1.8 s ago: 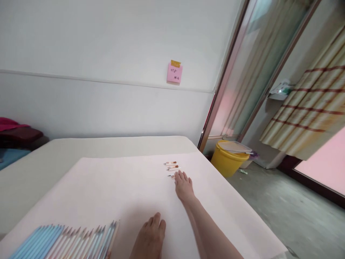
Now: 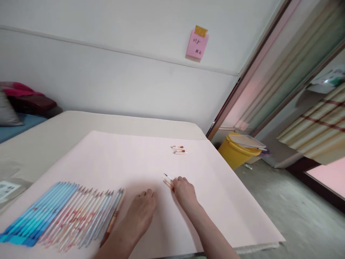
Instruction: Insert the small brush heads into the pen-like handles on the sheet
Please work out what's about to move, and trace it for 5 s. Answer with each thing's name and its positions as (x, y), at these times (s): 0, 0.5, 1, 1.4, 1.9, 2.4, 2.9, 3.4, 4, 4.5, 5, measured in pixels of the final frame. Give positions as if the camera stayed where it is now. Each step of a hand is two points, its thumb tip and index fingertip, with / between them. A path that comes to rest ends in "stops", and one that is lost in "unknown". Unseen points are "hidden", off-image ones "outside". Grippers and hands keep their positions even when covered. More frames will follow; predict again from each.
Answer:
cream pen front barrel: (168, 184) (167, 190) (152, 188) (139, 180) (135, 177) (143, 180) (148, 184) (141, 181) stops
thin white refill with dark tip: (169, 178) (169, 178) (172, 179) (168, 174) (151, 188) (152, 190) (151, 188) stops
pen rear barrel with brown topper: (171, 183) (167, 183) (168, 192) (168, 192) (168, 192) (168, 192) (168, 192) (168, 192) (165, 183) stops
left hand: (150, 204)/(155, 201) (162, 198)/(163, 191) (153, 185)/(153, 184) (139, 177)/(139, 176) (135, 174)/(134, 174) (146, 175)/(144, 178) (151, 180)/(151, 184) (141, 178)/(141, 180) stops
right hand: (177, 185)/(175, 185) (172, 187)/(172, 190) (180, 182)/(178, 182) (176, 183)/(174, 185) (164, 194)/(162, 198) (162, 194)/(160, 200) (159, 194)/(159, 195) (177, 180)/(177, 184) (169, 184)/(166, 179) (167, 186)/(163, 176) (169, 182)/(163, 175)

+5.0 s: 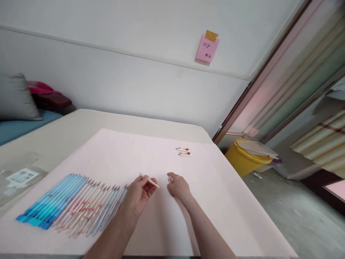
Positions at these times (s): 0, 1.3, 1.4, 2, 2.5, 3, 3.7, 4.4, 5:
cream pen front barrel: (147, 178) (147, 178) (147, 178) (147, 178) (139, 173) (134, 171) (143, 174) stops
thin white refill with dark tip: (156, 185) (156, 185) (156, 185) (156, 184) (150, 179) (148, 177) hidden hidden hidden
pen rear barrel with brown topper: (169, 181) (168, 183) (168, 183) (168, 181) (164, 176) (159, 184) (156, 185) (155, 182) (155, 181)
left hand: (148, 176)/(148, 178) (148, 176)/(147, 178) (148, 176)/(147, 177) (148, 176)/(147, 177) (140, 170)/(138, 171) (134, 167)/(134, 169) (145, 169)/(145, 173) (150, 173)/(151, 175) (152, 173)/(152, 177)
right hand: (173, 182)/(168, 175) (173, 186)/(169, 183) (173, 186)/(168, 183) (171, 186)/(164, 179) (165, 175)/(162, 171) (162, 187)/(155, 184) (162, 188)/(156, 186) (155, 181)/(156, 186) (155, 181)/(155, 190)

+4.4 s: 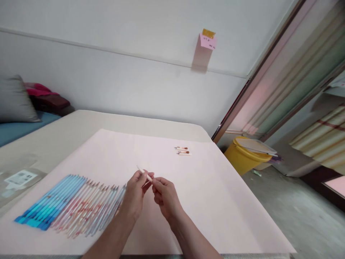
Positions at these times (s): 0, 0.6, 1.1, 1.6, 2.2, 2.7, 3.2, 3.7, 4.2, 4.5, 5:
cream pen front barrel: (144, 173) (143, 172) (141, 172) (141, 172) (144, 172) (144, 174) (144, 173) (145, 174) (138, 173) stops
left hand: (148, 172)/(149, 174) (150, 172)/(150, 176) (148, 172)/(147, 172) (147, 171)/(146, 170) (146, 171)/(144, 167) (148, 173)/(145, 166) (150, 174)/(146, 169) (151, 175)/(150, 178) (141, 169)/(140, 172) (137, 168)/(137, 169) (141, 169)/(142, 171)
right hand: (153, 181)/(154, 185) (153, 180)/(153, 189) (153, 181)/(155, 191) (153, 181)/(151, 190) (155, 180)/(151, 189) (155, 181)/(152, 190) (154, 181)/(152, 191) (155, 180)/(153, 191) (159, 177)/(155, 185) (156, 189)/(157, 183) (158, 188)/(159, 183)

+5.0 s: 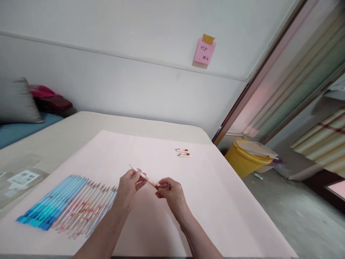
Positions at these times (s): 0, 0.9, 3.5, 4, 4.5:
cream pen front barrel: (138, 173) (147, 177) (126, 193) stops
pen rear barrel with brown topper: (154, 185) (155, 201) (114, 212) stops
left hand: (142, 170)/(142, 172) (151, 175)/(151, 183) unknown
right hand: (158, 189)/(159, 184) (155, 196)/(153, 189) (136, 210)/(132, 199) (151, 194)/(148, 187) (169, 178)/(167, 173)

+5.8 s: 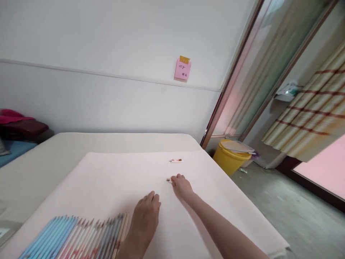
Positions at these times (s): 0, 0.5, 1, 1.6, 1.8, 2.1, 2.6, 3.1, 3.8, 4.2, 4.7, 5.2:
cream pen front barrel: (170, 182) (161, 212) (149, 218) (149, 219) (148, 215) (138, 205) (129, 201) (135, 203) (146, 209) (134, 202) (130, 202) (139, 202)
thin white refill with dark tip: (170, 181) (161, 208) (159, 213) (153, 208) (154, 209) (155, 215) (147, 213) (149, 215) (147, 209) (146, 207) (143, 206) hidden
pen rear barrel with brown topper: (170, 179) (163, 210) (164, 212) (164, 212) (164, 212) (164, 212) (164, 212) (164, 212) (164, 212) (161, 208) (157, 213) (158, 217)
left hand: (156, 202)/(159, 200) (142, 205)/(144, 202) (147, 208)/(145, 208) (156, 217)/(155, 217) (150, 212)/(149, 211) (138, 202)/(137, 201) (128, 198)/(128, 198) (136, 198)/(135, 200) (146, 205)/(145, 207) (134, 201)/(133, 201) (131, 198)/(130, 200) (141, 198)/(141, 202)
right hand: (174, 182)/(172, 181) (171, 211)/(167, 206) (170, 215)/(165, 211) (159, 219)/(157, 219) (161, 211)/(161, 214) (169, 216)/(165, 216) (161, 219)/(159, 223) (159, 220)/(160, 226) (159, 212)/(162, 215) (167, 206)/(166, 207) (162, 209)/(159, 214) (161, 214)/(158, 220)

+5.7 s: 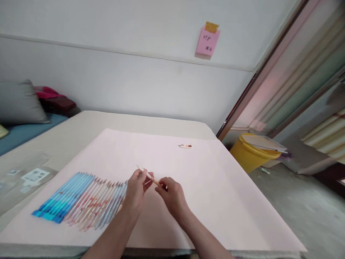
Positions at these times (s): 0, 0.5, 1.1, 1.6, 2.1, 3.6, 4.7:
cream pen front barrel: (144, 173) (142, 171) (142, 169) (142, 169) (142, 169) (133, 192) hidden
pen rear barrel with brown topper: (157, 183) (154, 183) (153, 182) (152, 183) (152, 184) (131, 211) (131, 211)
left hand: (148, 170)/(148, 172) (148, 170)/(147, 170) (146, 168)/(145, 166) (147, 168)/(144, 164) (147, 169)/(142, 164) (119, 163)/(117, 160) (133, 159)/(132, 157)
right hand: (159, 186)/(159, 188) (158, 187)/(158, 192) (156, 188)/(156, 193) (156, 188)/(156, 195) (154, 189)/(155, 195) (141, 210)/(139, 213) (186, 147)/(183, 146)

